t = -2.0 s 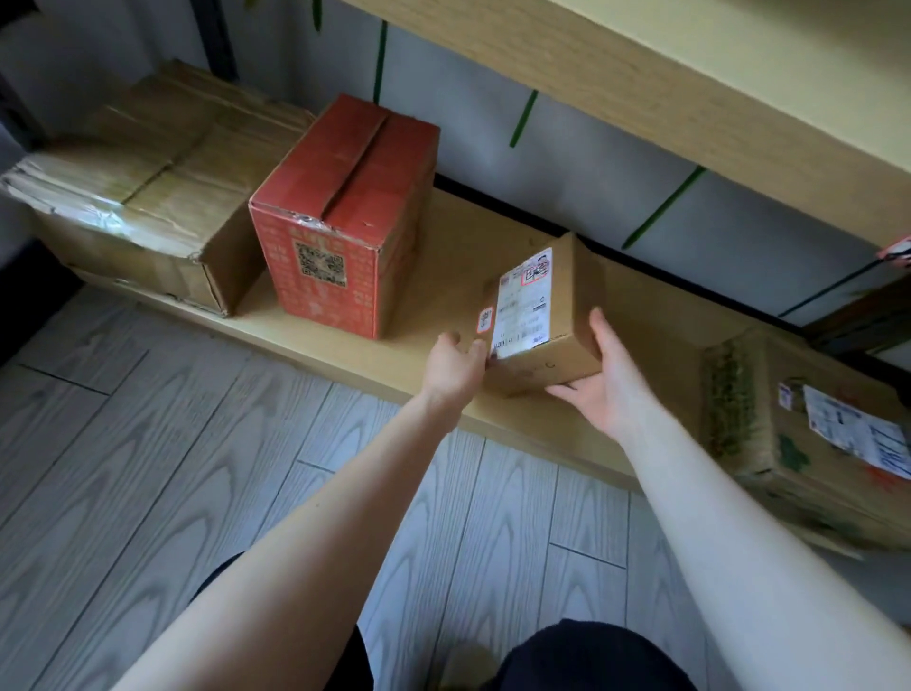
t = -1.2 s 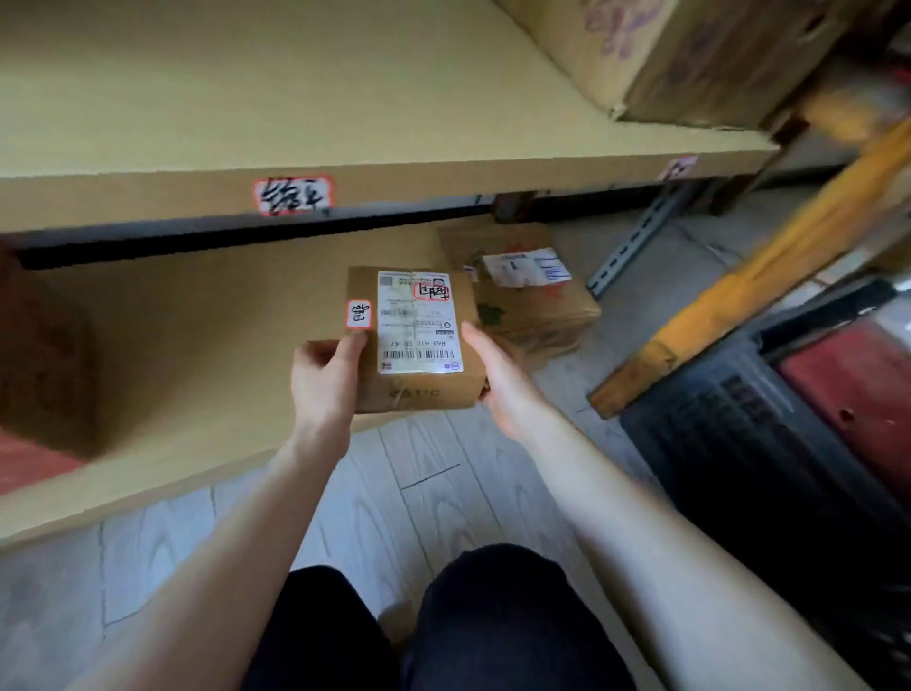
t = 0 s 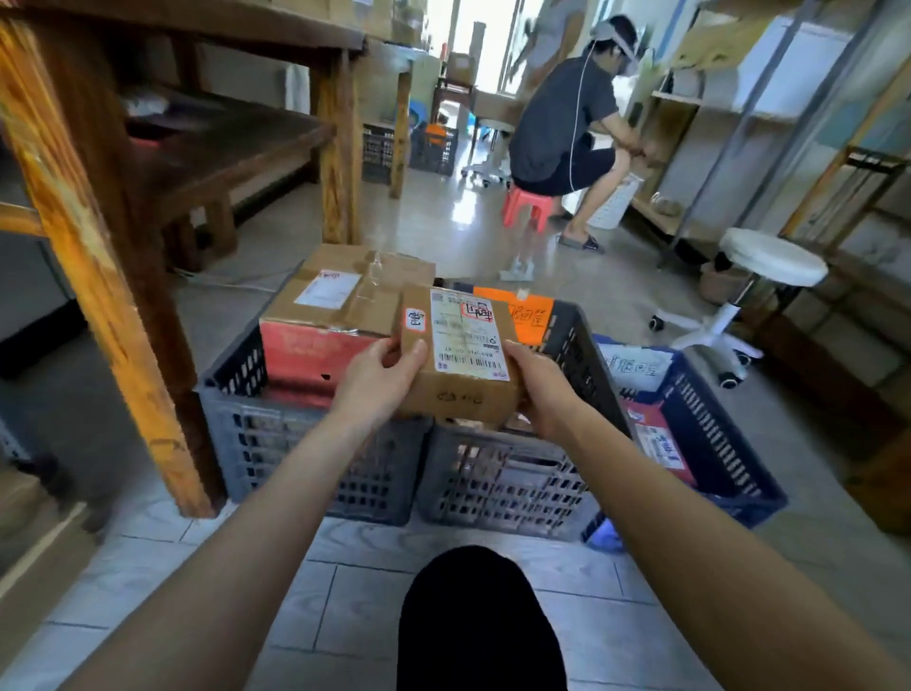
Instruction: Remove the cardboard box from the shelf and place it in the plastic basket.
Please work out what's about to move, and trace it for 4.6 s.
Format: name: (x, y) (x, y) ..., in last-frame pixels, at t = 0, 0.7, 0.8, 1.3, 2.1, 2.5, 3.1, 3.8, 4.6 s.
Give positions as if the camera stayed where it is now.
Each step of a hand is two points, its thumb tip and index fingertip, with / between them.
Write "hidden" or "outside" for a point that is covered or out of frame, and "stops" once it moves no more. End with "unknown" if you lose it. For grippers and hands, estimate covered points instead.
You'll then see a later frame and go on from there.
small brown cardboard box with white label: (455, 353) (479, 349) stops
left hand: (421, 337)/(408, 335) (469, 348)/(465, 359) (468, 347)/(466, 357) (485, 316)/(486, 326) outside unknown
right hand: (502, 343)/(486, 353) (492, 344)/(496, 354) (491, 350)/(492, 358) (506, 305)/(500, 310) outside unknown

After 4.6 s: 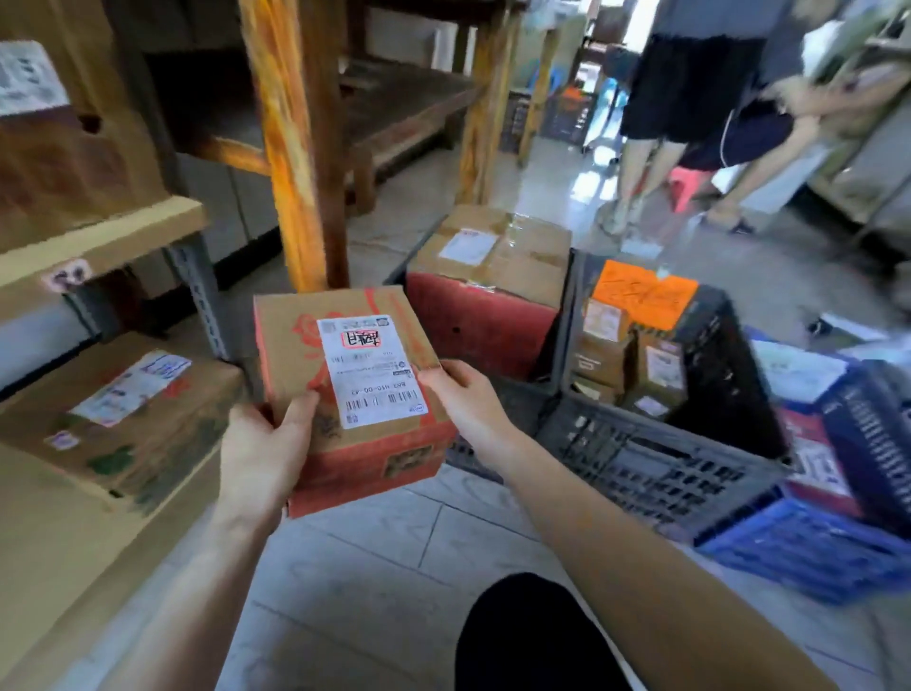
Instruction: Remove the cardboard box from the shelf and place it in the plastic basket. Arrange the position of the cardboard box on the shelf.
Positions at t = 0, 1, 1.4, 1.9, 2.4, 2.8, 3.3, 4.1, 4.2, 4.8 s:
red and brown cardboard box: (356, 392) (757, 245) (670, 332) (670, 377) (672, 415) (674, 411) (725, 203) hidden hidden hidden
left hand: (305, 384)/(294, 404) (719, 246)/(690, 262) (638, 330)/(617, 339) (640, 385)/(620, 385) (643, 427)/(629, 428) (640, 395)/(623, 408) (535, 231)/(550, 240) unknown
right hand: (415, 371)/(413, 371) (811, 279)/(796, 297) (701, 344)/(702, 367) (706, 399)/(710, 410) (705, 439)/(706, 452) (686, 419)/(686, 429) (557, 202)/(555, 213) unknown

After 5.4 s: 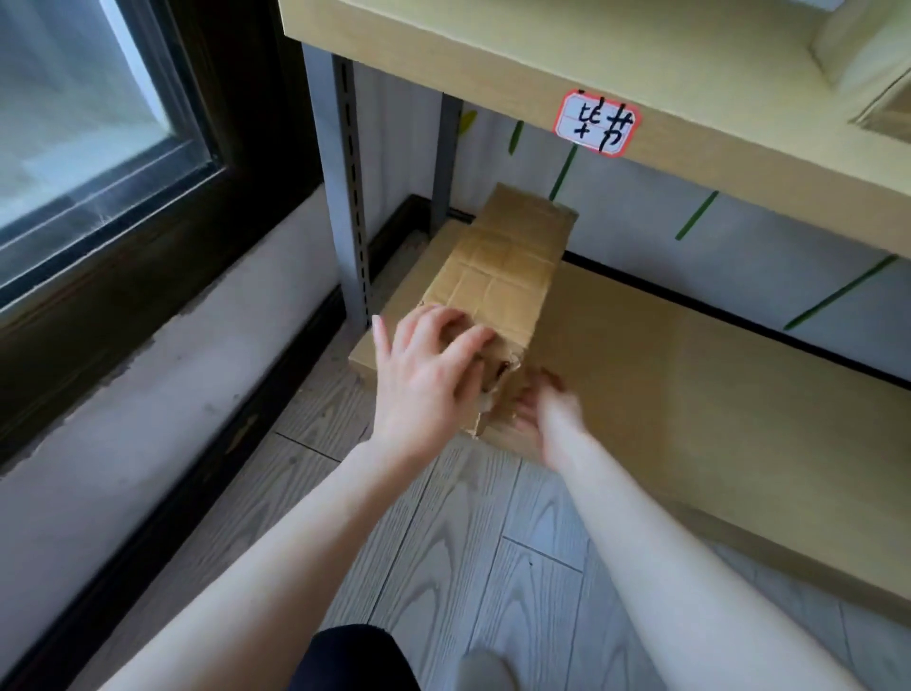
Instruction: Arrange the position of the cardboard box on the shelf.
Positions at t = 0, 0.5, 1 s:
worn taped brown cardboard box: (491, 299) (525, 319) (521, 332)
left hand: (468, 367)/(475, 335) (398, 321)/(397, 332) (446, 348)/(444, 368)
right hand: (524, 370)/(522, 373) (598, 348)/(602, 337) (600, 363)/(570, 374)

